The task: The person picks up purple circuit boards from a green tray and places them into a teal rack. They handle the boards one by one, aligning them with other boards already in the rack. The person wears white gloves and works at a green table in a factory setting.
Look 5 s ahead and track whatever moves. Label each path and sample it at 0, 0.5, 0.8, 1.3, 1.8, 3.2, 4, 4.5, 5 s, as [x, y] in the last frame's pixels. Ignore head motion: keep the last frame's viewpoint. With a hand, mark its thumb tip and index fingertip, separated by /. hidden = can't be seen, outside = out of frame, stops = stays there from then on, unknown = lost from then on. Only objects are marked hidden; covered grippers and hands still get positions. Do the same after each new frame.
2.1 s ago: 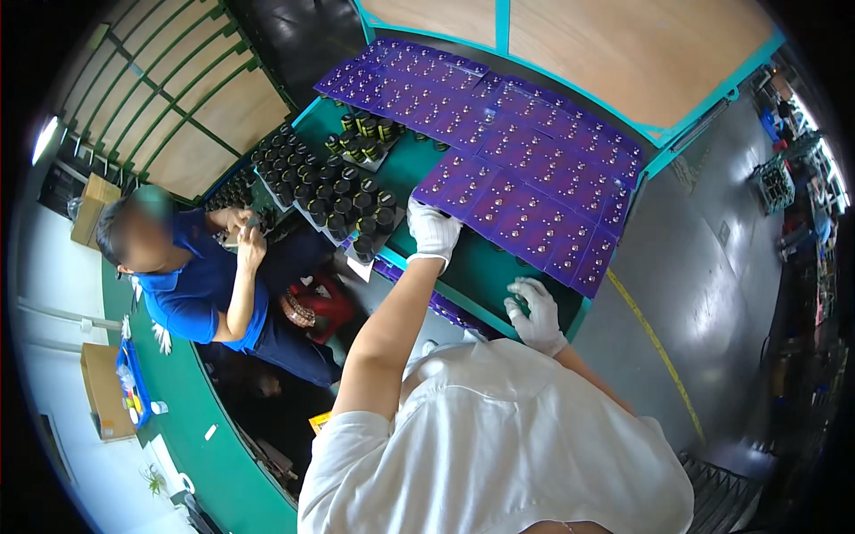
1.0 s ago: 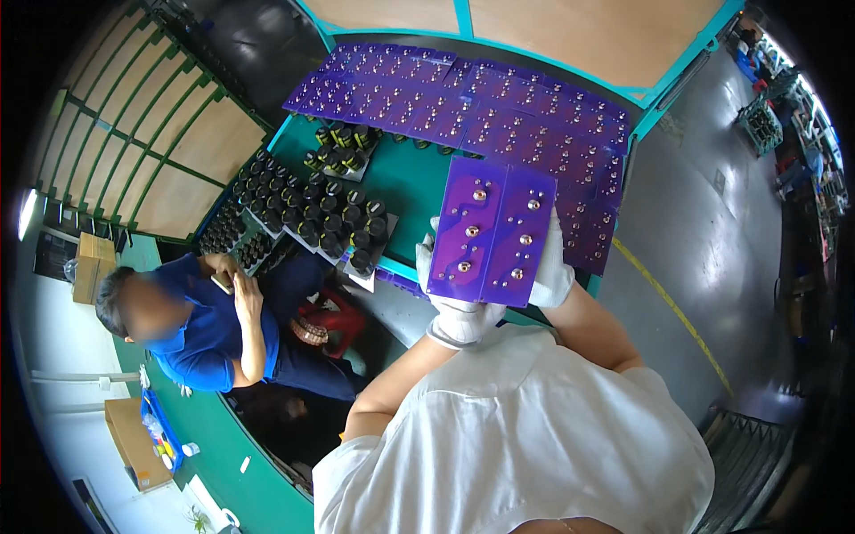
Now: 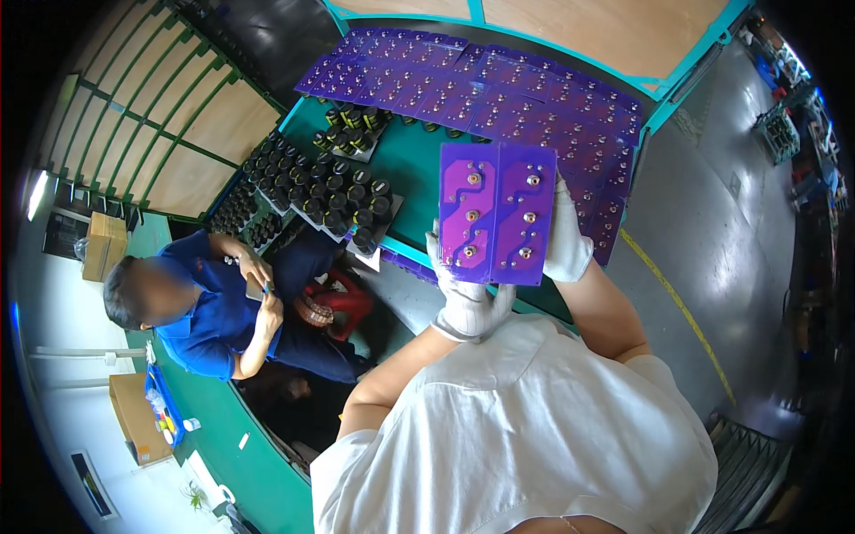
purple circuit board with black capacitors: [496, 214] [498, 215] [495, 217] [482, 215] [474, 211] [463, 224] [418, 229] [426, 230] [439, 231]
left hand: [501, 278]/[509, 241] [506, 275]/[504, 239] [503, 276]/[502, 240] [496, 277]/[494, 238] [496, 269]/[491, 232] [493, 260]/[474, 229] [391, 247]/[425, 237] [443, 259]/[413, 256] [429, 267]/[416, 274]
right hand: [548, 159]/[504, 159] [538, 165]/[509, 166] [534, 165]/[502, 166] [538, 162]/[496, 163] [543, 157]/[486, 162] [535, 194]/[486, 185] [514, 249]/[497, 243] [531, 268]/[521, 259] [561, 276]/[554, 266]

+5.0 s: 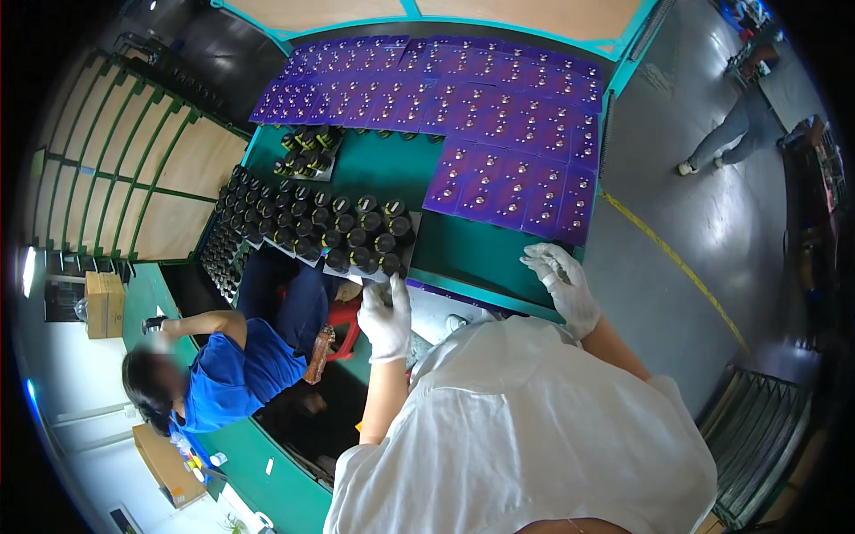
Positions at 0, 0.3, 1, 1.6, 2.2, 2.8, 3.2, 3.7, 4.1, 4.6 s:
purple circuit board with black capacitors: [458, 180] [458, 180] [457, 173] [515, 168] [547, 178] [570, 251] [577, 252] [602, 253] [599, 250] [590, 243]
left hand: [403, 277]/[392, 286] [468, 258]/[451, 233] [424, 194]/[411, 175] [482, 200]/[502, 179] [525, 205]/[469, 168] [564, 288]/[572, 268] [570, 299]/[578, 278] [591, 296]/[605, 276] [584, 297]/[601, 274] [576, 293]/[591, 266]
right hand: [536, 263]/[528, 254] [562, 274]/[558, 263] [540, 283]/[539, 258] [541, 274]/[540, 265] [562, 261]/[558, 254] [593, 180]/[544, 179] [601, 177]/[530, 187] [608, 185]/[570, 189] [612, 184]/[582, 189] [603, 181]/[576, 187]

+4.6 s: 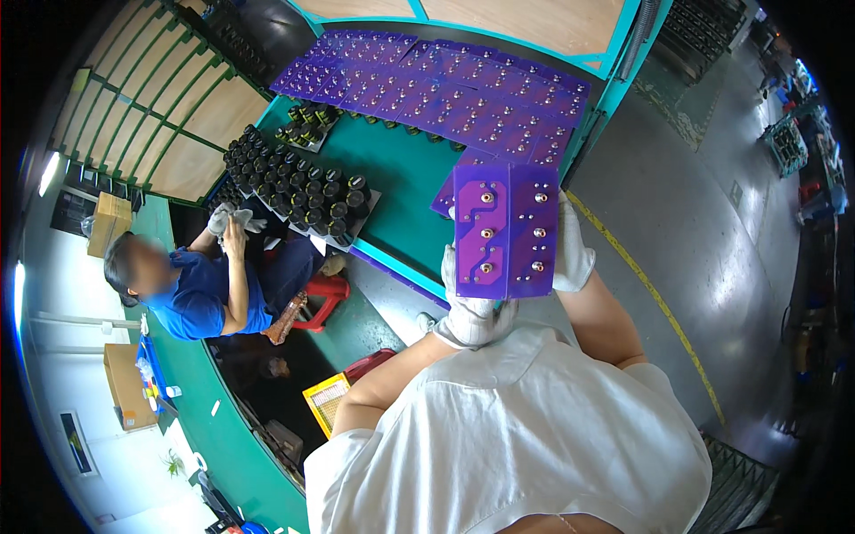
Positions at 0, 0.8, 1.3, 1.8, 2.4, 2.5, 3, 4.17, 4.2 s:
purple circuit board with black capacitors: [506, 231] [490, 237] [453, 237] [423, 229] [394, 289] [384, 302] [308, 329] [292, 320] [291, 320]
left hand: [503, 290]/[515, 261] [493, 297]/[500, 268] [462, 257]/[439, 227] [375, 247]/[422, 223] [360, 310]/[381, 285] [354, 319]/[368, 299] [294, 340]/[298, 326] [280, 335]/[293, 324] [280, 335]/[292, 323]
right hand: [546, 181]/[511, 179] [530, 188]/[495, 186] [506, 212]/[470, 204] [549, 262]/[520, 222] [467, 273]/[459, 256] [461, 267]/[453, 245] [437, 271]/[442, 239] [433, 269]/[450, 234] [431, 269]/[450, 234]

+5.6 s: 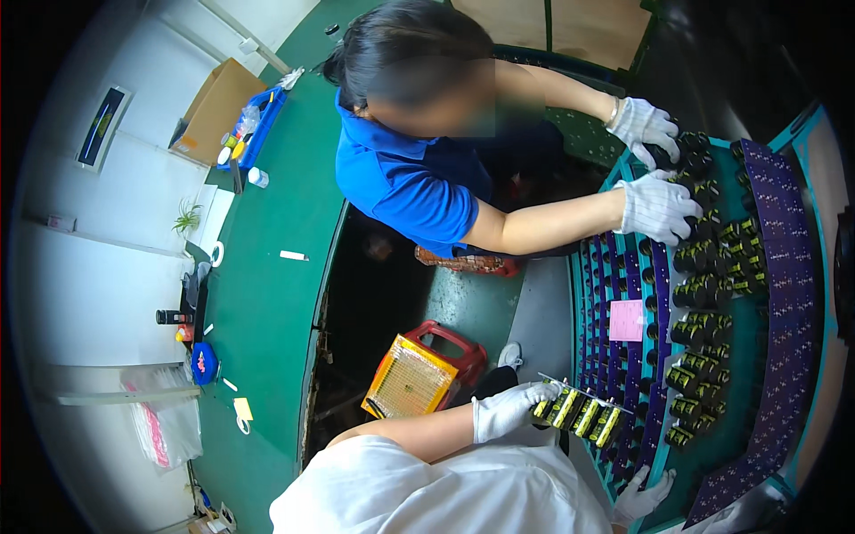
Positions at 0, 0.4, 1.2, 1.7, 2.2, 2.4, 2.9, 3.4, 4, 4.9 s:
purple circuit board with black capacitors: [693, 418] [693, 418] [693, 418] [693, 418] [693, 418] [693, 418] [693, 418] [693, 418] [693, 418] [699, 369]
purple circuit board with black capacitors: [580, 411] [604, 447] [617, 474] [596, 446] [641, 338] [662, 243] [696, 179] [688, 161] stops
purple circuit board with black capacitors: [700, 370] [700, 370] [700, 370] [700, 370] [700, 370] [700, 370] [700, 370] [700, 370] [700, 370] [704, 313]
purple circuit board with black capacitors: [701, 318] [701, 318] [701, 318] [701, 318] [701, 318] [701, 318] [701, 318] [701, 318] [701, 318] [712, 249]
left hand: [557, 396]/[570, 404] [577, 425]/[593, 425] [581, 462]/[607, 443] [553, 432]/[582, 414] [594, 304]/[629, 307] [630, 227]/[654, 232] [679, 162]/[697, 181] [678, 194]/[666, 159] [676, 302]/[695, 238] [684, 325]/[707, 260]
right hand: [649, 471]/[666, 472] [642, 472]/[664, 467] [651, 441]/[692, 417] [662, 419]/[694, 392] [670, 424]/[702, 397] [667, 426]/[701, 400] [662, 427]/[698, 404] [654, 432]/[695, 410] [663, 413]/[705, 406] [667, 391]/[712, 381]

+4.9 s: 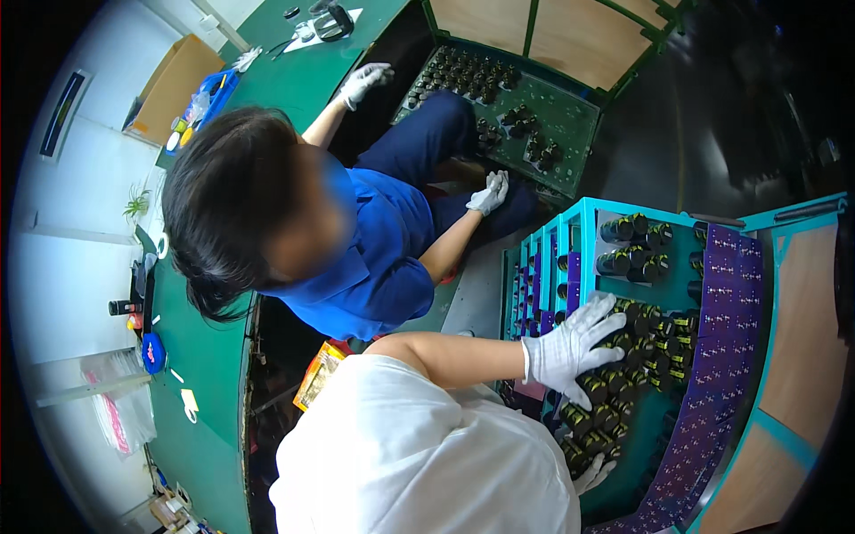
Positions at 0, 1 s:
purple circuit board with black capacitors: [608, 394] [601, 367]
purple circuit board with black capacitors: [633, 336] [615, 299]
left hand: [580, 407]/[620, 354] [569, 398]/[595, 367]
right hand: [560, 449]/[605, 451] [551, 430]/[611, 448]

